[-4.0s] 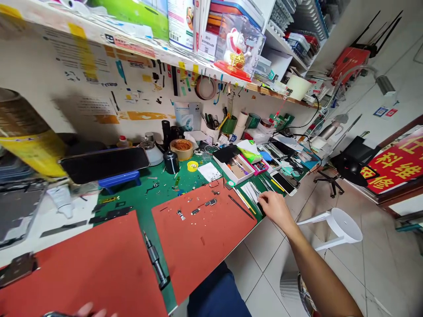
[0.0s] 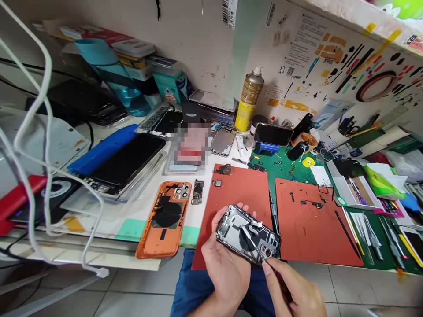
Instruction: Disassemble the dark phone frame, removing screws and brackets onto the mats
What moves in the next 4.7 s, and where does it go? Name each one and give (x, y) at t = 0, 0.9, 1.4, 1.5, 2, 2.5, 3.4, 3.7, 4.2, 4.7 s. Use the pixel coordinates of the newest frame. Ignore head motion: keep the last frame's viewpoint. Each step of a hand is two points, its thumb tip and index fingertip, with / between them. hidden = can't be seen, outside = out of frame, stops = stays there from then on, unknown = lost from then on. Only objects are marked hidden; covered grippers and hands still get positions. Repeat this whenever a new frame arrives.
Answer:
thin metal pry tool: hidden (251, 236) (251, 236) (251, 236) (252, 236) (251, 240) (250, 241) (248, 241) (251, 247) (318, 183)
left hand: (212, 226)/(225, 210) (211, 226)/(225, 210) (212, 228)/(225, 212) (211, 229)/(225, 212) (213, 225)/(227, 212) (213, 225)/(227, 211) (214, 224)/(228, 210) (215, 221)/(227, 208) (218, 225)/(232, 213) (205, 216)/(224, 203)

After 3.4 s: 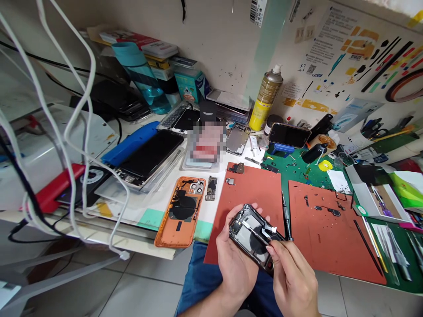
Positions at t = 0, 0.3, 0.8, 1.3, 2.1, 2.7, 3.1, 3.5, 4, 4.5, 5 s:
dark phone frame: (256, 238) (256, 236) (259, 242) (254, 241) (246, 238) (251, 234) (255, 232) (271, 251) (269, 256) stops
thin metal pry tool: (262, 241) (260, 241) (262, 248) (358, 187) (328, 208) (324, 284) stops
small black dispenser bottle: (313, 154) (313, 154) (313, 154) (313, 154) (313, 154) (313, 154) (313, 154) (329, 168) (277, 224) (271, 223) (265, 219)
left hand: (227, 221)/(241, 208) (228, 218)/(240, 206) (231, 222)/(244, 211) (218, 212)/(236, 201) (222, 208)/(234, 201) unknown
right hand: (275, 250)/(268, 245) (271, 251)/(265, 247) (273, 258)/(268, 253) (355, 207)/(346, 208) (327, 216)/(316, 216) (390, 222)/(393, 222) (320, 155)/(328, 151) (315, 173)/(319, 154) (277, 233)/(265, 212) (274, 230)/(262, 219) (268, 226)/(256, 212)

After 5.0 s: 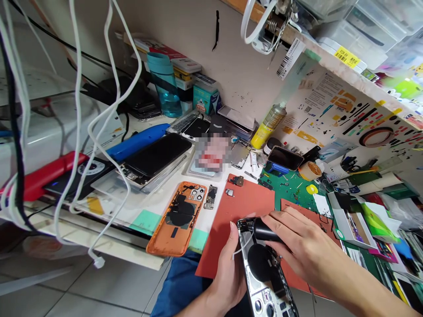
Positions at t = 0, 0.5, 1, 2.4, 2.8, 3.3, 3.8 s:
dark phone frame: (264, 269) (264, 269) (264, 269) (253, 259) stops
thin metal pry tool: (313, 298) (313, 298) (313, 298) (295, 251) (276, 259) (266, 251) (260, 247)
small black dispenser bottle: (267, 231) (277, 233) (278, 234) (306, 175) stops
left hand: (236, 221)/(256, 213) (236, 219)/(254, 212) (236, 220)/(252, 212) (233, 221)/(238, 209) (231, 219)/(241, 209) (230, 220)/(242, 211) (230, 220)/(244, 211)
right hand: (268, 239)/(257, 224) (279, 238)/(269, 233) (279, 241)/(269, 231) (304, 265)/(304, 274) (290, 279)/(281, 269) (277, 268)/(270, 264) (271, 262)/(264, 259)

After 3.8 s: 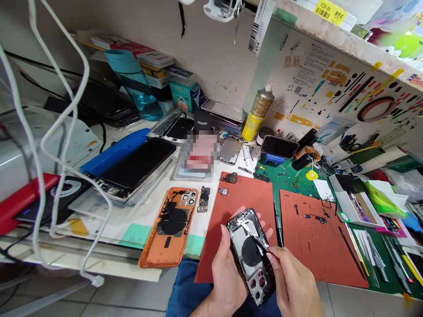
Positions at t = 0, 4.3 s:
dark phone frame: (253, 255) (274, 272)
left hand: (223, 222)/(240, 209) (254, 278)/(266, 255)
right hand: (272, 259)/(265, 257) (340, 288)/(330, 296)

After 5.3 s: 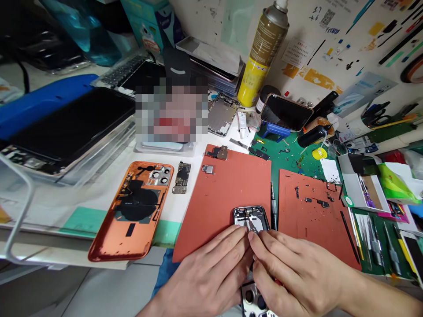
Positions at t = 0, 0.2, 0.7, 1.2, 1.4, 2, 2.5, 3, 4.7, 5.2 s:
dark phone frame: (254, 257) (253, 258) (253, 261) (249, 260) (249, 263) (244, 266) (242, 261) (244, 259) hidden (318, 242)
silver screwdriver with red cap: (259, 247) (258, 248) (257, 251) (257, 247) (258, 246) (255, 247) (257, 243) (256, 242) (373, 257) (363, 251)
left hand: (240, 271)/(249, 254) (244, 273)/(249, 256) (241, 278)/(251, 256) (231, 274)/(250, 261) (230, 275)/(249, 263) (233, 271)/(247, 261) (233, 273)/(249, 255) (235, 273)/(249, 256) unknown
right hand: (270, 280)/(256, 265) (272, 284)/(253, 263) (259, 286)/(251, 268) (256, 281)/(251, 273) (256, 284)/(254, 275) (255, 281)/(251, 268) (259, 281)/(252, 267) (258, 284)/(248, 270) (377, 260)/(381, 258) (382, 253)/(365, 250)

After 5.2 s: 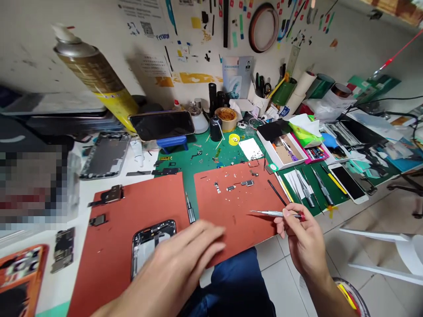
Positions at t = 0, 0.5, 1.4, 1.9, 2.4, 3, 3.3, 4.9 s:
dark phone frame: (152, 255) (152, 255) (152, 255) (119, 306) (109, 316) (95, 316) (102, 313) (104, 288)
silver screwdriver with red cap: (278, 214) (277, 215) (281, 230) (217, 250) (139, 279) (138, 266) (139, 263) hidden
left hand: (212, 253)/(221, 240) (247, 210)/(247, 216) (139, 274)/(187, 239) outside/(143, 277) outside/(147, 274) outside/(149, 275) outside/(149, 275) (134, 307)/(149, 272)
right hand: (284, 209)/(284, 210) (285, 208)/(282, 212) (287, 225)/(289, 224) (217, 257)/(223, 243) outside/(140, 313) outside/(132, 299) outside/(133, 303) unknown

